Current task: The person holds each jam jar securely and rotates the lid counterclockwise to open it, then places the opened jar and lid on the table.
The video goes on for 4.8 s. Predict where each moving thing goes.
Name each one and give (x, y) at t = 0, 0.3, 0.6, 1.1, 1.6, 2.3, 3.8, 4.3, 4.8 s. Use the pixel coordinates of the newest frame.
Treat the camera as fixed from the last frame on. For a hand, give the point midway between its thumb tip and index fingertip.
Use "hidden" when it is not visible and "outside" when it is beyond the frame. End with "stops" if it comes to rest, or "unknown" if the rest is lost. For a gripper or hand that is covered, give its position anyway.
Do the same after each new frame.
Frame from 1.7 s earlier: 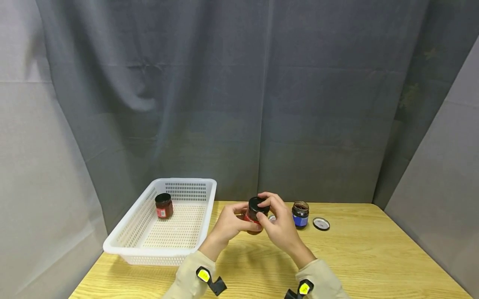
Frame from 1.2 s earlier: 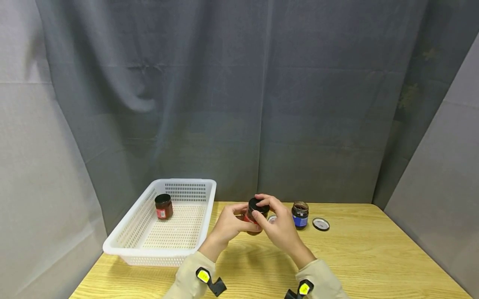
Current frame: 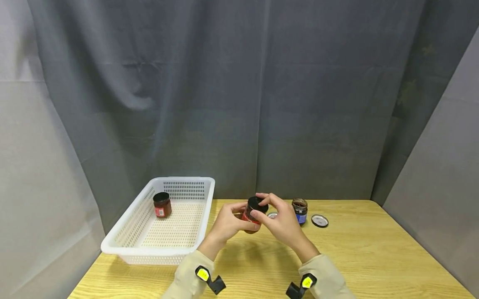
black jar lid with white underside: (257, 203) (258, 204) (259, 205) (259, 204) (258, 205) (259, 205) (268, 203) (270, 202) (271, 214)
left hand: (265, 214) (266, 215) (265, 214) (266, 214) (265, 215) (266, 215) (261, 214) (261, 221) (258, 225)
right hand: (262, 208) (261, 208) (261, 206) (260, 208) (260, 205) (259, 208) (273, 198) (278, 203) (279, 217)

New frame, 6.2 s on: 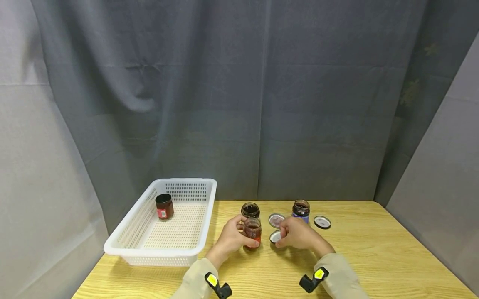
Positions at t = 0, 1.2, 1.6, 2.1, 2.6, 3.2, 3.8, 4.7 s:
left hand: (261, 232) (260, 235) (260, 235) (260, 236) (261, 235) (261, 234) (260, 218) unknown
right hand: (286, 239) (286, 247) (286, 246) (286, 246) (286, 246) (285, 244) (278, 224) unknown

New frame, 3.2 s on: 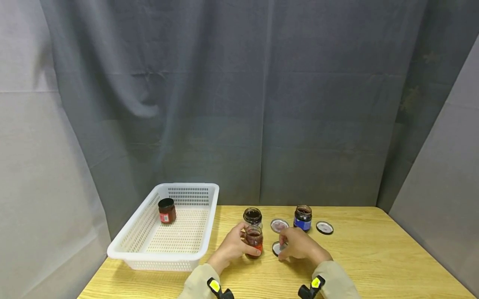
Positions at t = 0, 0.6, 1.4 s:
left hand: (263, 239) (262, 223) unknown
right hand: (287, 249) (280, 229) unknown

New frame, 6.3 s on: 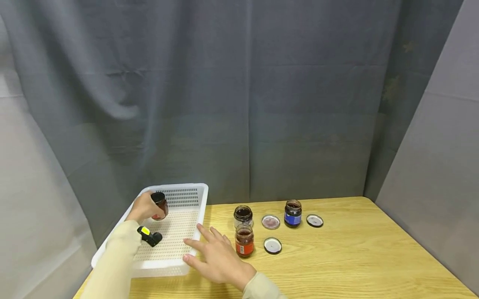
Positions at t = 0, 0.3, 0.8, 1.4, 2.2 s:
glass jam jar with crimson label: (159, 207) (160, 204) (162, 200) (171, 199) (186, 196)
black jar lid: (158, 197) (158, 193) (161, 189) (170, 187) (185, 185)
left hand: (169, 207) (172, 203) (174, 198) (184, 196) (198, 195)
right hand: (193, 244) (193, 245) (193, 244) (193, 243) (201, 233)

